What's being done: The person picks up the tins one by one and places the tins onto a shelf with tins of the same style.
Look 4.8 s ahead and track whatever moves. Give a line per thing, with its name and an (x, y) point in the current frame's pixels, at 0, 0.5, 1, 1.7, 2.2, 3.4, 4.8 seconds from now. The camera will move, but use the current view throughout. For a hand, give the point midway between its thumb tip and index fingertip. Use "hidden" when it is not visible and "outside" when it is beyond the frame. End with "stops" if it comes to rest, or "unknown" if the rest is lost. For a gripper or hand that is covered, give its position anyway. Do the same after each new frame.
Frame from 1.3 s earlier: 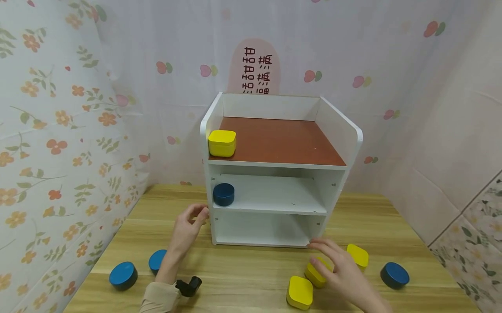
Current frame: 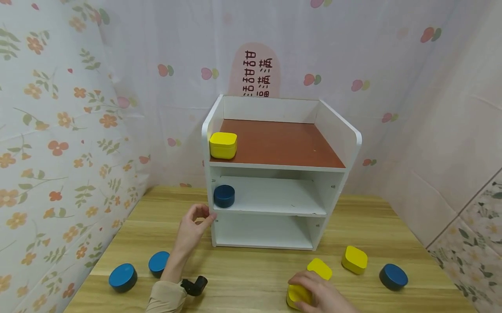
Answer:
yellow square tin: (299, 296) (299, 290) (296, 291) (292, 292) (295, 292) (293, 226) (259, 145)
right hand: (293, 295) (297, 292) (293, 295) (292, 292) (294, 293) (292, 229) (260, 146)

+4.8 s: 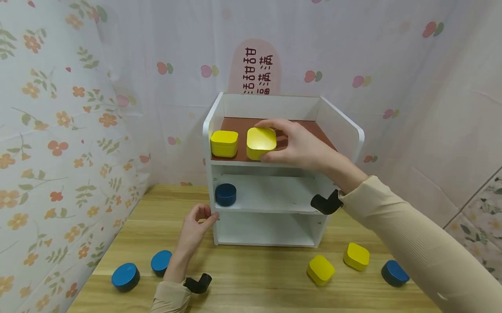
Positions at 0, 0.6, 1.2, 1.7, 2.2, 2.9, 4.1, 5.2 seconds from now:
right hand: (261, 144) (261, 141) (259, 143) (259, 136) (271, 126) (298, 176) (334, 236) (325, 262)

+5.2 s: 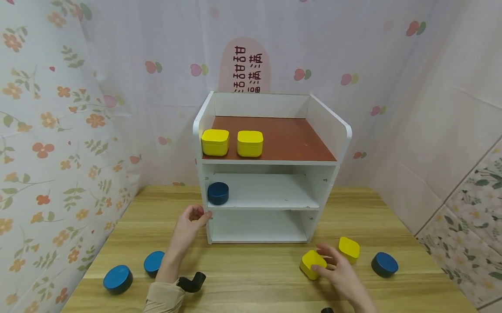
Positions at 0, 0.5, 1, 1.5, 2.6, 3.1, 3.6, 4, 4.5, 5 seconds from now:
yellow square tin: (313, 264) (311, 264) (308, 264) (303, 249) (291, 209) (291, 183) (283, 154) (284, 145) stops
right hand: (317, 256) (312, 265) (308, 264) (301, 251) (290, 211) (291, 184) (285, 153) (283, 144) stops

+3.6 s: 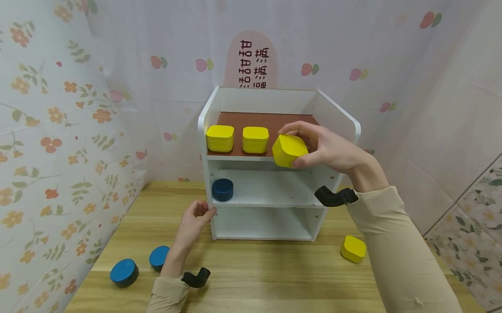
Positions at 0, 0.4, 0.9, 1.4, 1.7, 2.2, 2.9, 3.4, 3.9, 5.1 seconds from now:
yellow square tin: (289, 151) (290, 142) stops
right hand: (291, 150) (289, 141) (290, 138) (290, 139) (289, 139) (289, 134) (313, 125) (350, 158) (376, 194) (368, 230)

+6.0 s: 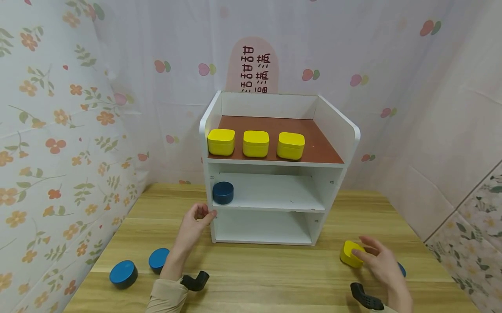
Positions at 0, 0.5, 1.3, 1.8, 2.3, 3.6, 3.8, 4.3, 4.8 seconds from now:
yellow square tin: (352, 254) (352, 254) (353, 251) (357, 239) (361, 220) (332, 164) (329, 157) (328, 146) (326, 146)
right hand: (360, 243) (356, 248) (351, 250) (354, 239) (356, 222) (331, 168) (327, 160) (325, 147) (323, 144)

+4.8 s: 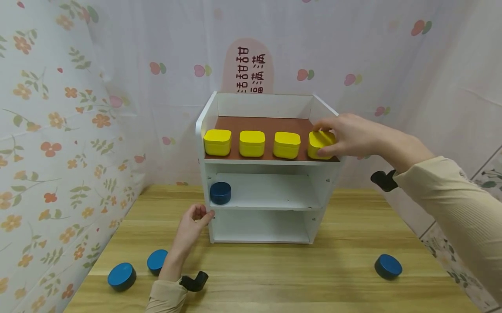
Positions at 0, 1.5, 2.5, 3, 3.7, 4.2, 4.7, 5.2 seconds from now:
blue round tin: (388, 267) (388, 267) (388, 267) (388, 267) (388, 267) (386, 267) (384, 267) (373, 263)
right hand: (318, 143) (334, 127) (403, 211) (400, 238) (393, 256) (390, 260) (386, 260) (376, 256)

